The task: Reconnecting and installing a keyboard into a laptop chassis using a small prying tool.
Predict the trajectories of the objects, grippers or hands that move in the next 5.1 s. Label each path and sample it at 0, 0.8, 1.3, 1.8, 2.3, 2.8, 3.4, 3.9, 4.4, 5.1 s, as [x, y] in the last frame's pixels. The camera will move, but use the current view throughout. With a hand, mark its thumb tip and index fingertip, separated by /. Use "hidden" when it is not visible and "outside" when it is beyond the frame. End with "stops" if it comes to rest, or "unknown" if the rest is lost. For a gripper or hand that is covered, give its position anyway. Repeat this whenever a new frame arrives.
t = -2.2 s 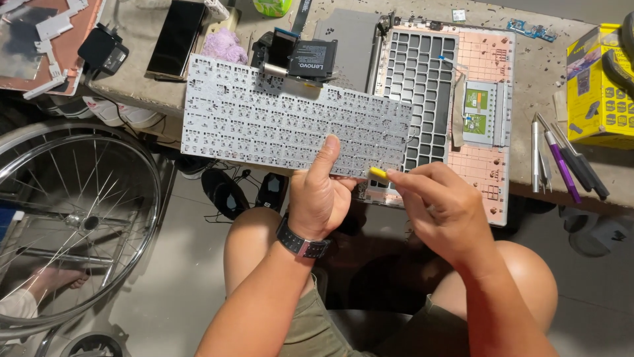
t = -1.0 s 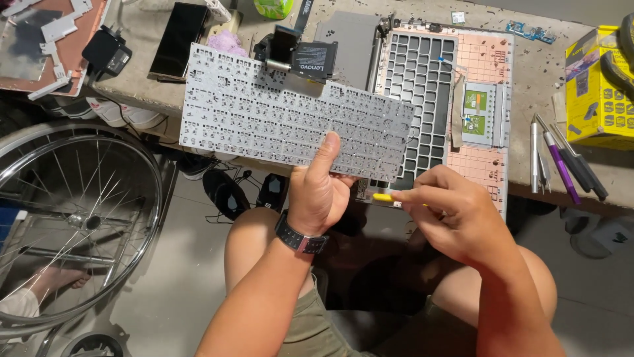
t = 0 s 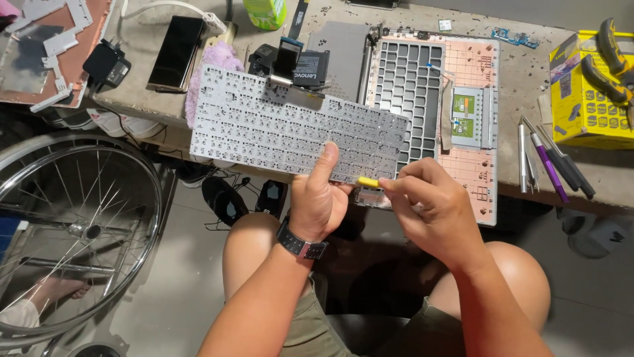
silver laptop keyboard: [297, 127] [298, 132] [300, 130] [303, 133] [307, 133] [305, 131] [302, 131] [304, 126] [305, 131] [311, 128]
small yellow brush tool: [380, 185] [389, 183] [379, 184] [377, 211] [386, 180] [377, 183] [376, 187] [384, 200] stops
left hand: [327, 157]/[330, 153] [327, 147]/[335, 148] [333, 160]/[337, 155] [334, 159]/[336, 154] [337, 155]/[343, 156] [343, 154]/[345, 152] [338, 162]/[337, 155] [331, 146]/[337, 140] [324, 136]/[329, 143] [326, 143]/[336, 146]
right hand: [394, 188]/[385, 190] [401, 186]/[388, 185] [395, 187]/[379, 185] [392, 211]/[376, 215] [399, 183]/[385, 176] [388, 187]/[375, 187] [388, 191]/[373, 191] [393, 201]/[378, 196] stops

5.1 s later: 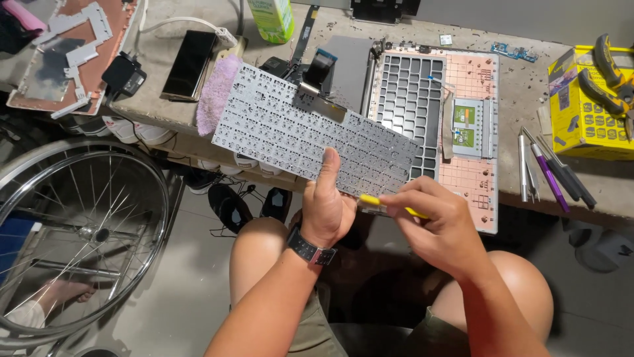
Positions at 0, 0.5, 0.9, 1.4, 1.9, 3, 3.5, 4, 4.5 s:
silver laptop keyboard: [315, 136] [317, 133] [319, 141] [318, 143] [306, 139] [338, 143] [345, 145] [352, 146] [354, 145]
small yellow brush tool: [384, 204] [373, 198] [378, 196] [376, 201] [414, 181] [402, 183] [399, 180] [400, 186] [397, 187]
left hand: [329, 150]/[339, 154] [337, 161]/[352, 174] [334, 152]/[354, 176] [330, 153]/[353, 155] [313, 143]/[320, 148] [339, 164]/[349, 178] [347, 161]/[356, 183] [353, 163]/[369, 180] [351, 163]/[359, 181]
right hand: [392, 204]/[379, 205] [381, 200]/[365, 198] [384, 202]/[374, 195] [381, 208]/[371, 201] [395, 191]/[401, 176] [412, 184]/[395, 183] [408, 189]/[397, 175] [412, 195]/[399, 183] [407, 192]/[397, 183]

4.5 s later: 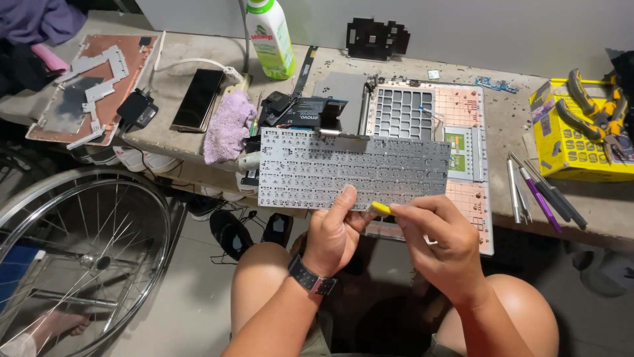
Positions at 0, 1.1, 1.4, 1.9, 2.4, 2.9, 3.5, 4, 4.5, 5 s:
silver laptop keyboard: [353, 173] [311, 183] [297, 176] [320, 160] [333, 147] [323, 141] [234, 155] [298, 144] [237, 112] [267, 120]
small yellow brush tool: [394, 212] [333, 235] [340, 239] [433, 184] [467, 163] [445, 148] [417, 147] [420, 152] [413, 149] [468, 146]
left hand: [351, 190]/[358, 207] [317, 202]/[328, 207] [299, 191]/[307, 184] [325, 177]/[323, 168] [350, 158]/[354, 159] [350, 158]/[352, 160] [273, 146]/[297, 139] [286, 155]/[295, 172] [245, 111]/[257, 118] [304, 128]/[312, 132]
right hand: [404, 217]/[394, 208] [345, 236]/[334, 240] [344, 238]/[335, 237] [439, 195]/[436, 178] [464, 178]/[465, 165] [447, 161]/[445, 149] [420, 160]/[418, 148] [426, 164]/[424, 151] [421, 163]/[417, 153] [472, 159]/[473, 147]

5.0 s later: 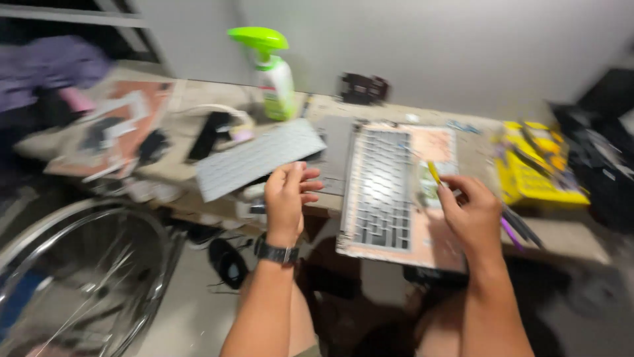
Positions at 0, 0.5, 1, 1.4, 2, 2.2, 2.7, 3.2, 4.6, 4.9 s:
small yellow brush tool: [437, 178] [505, 187] [474, 192] [471, 211] stops
left hand: [297, 165]/[304, 168] [392, 220]/[380, 232] [387, 197]/[390, 189] [404, 215]/[409, 208] [408, 214]/[414, 209] [408, 215]/[413, 210] [397, 208]/[405, 205] [394, 217]/[412, 202] [422, 229]/[422, 221] [418, 229]/[419, 222]
right hand: [442, 189]/[442, 178] [497, 195]/[495, 188] [467, 211]/[462, 206] [514, 215]/[510, 207] [486, 220]/[483, 213] [478, 213]/[474, 207] [460, 194]/[455, 188] [468, 193]/[460, 185] [471, 217]/[468, 206] [481, 231]/[476, 226]

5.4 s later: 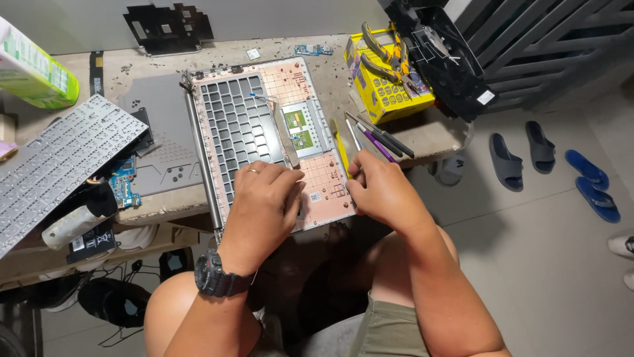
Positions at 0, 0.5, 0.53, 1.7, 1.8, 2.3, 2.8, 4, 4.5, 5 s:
small yellow brush tool: [343, 155] [329, 136] [322, 135] [286, 163] [281, 163] [276, 174] [272, 170] [276, 187] [272, 169] [272, 173]
left hand: [301, 185]/[303, 178] [275, 170]/[283, 159] [276, 168]/[285, 153] [261, 127]/[255, 115] [268, 128]/[262, 114] [271, 150]/[276, 139] [271, 159]/[283, 160] stops
right hand: [353, 183]/[352, 177] [366, 157]/[350, 152] [364, 158]/[348, 154] [326, 181]/[312, 165] [320, 185]/[308, 157] [315, 180]/[309, 176] [306, 176]/[306, 181] [312, 196]/[313, 198] [304, 176]/[304, 177] [305, 184]/[310, 184]

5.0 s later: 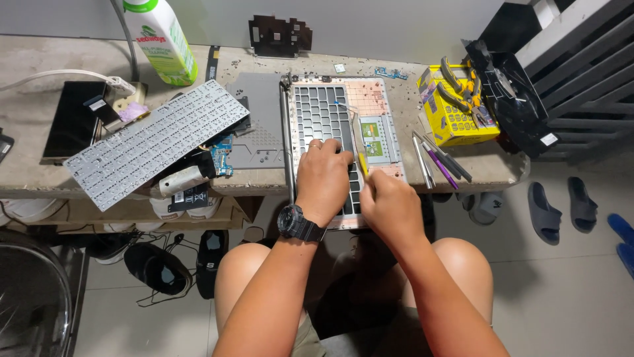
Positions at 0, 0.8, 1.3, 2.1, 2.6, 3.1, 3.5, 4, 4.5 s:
small yellow brush tool: [365, 168] [359, 141] [360, 143] [356, 128] [357, 122] [360, 121] [359, 134] [358, 141] [361, 132]
left hand: [341, 160]/[350, 166] [341, 160]/[349, 166] [345, 160]/[351, 168] [343, 165]/[351, 170] [344, 164]/[353, 168] [345, 164]/[354, 169] [344, 166]/[353, 170] [344, 165]/[353, 168] [329, 156]/[340, 153]
right hand: [368, 188]/[370, 189] [362, 156]/[363, 157] [365, 159]/[369, 157] [359, 141]/[362, 140] [362, 136]/[361, 134] [368, 132]/[368, 129] [368, 143]/[366, 141] stops

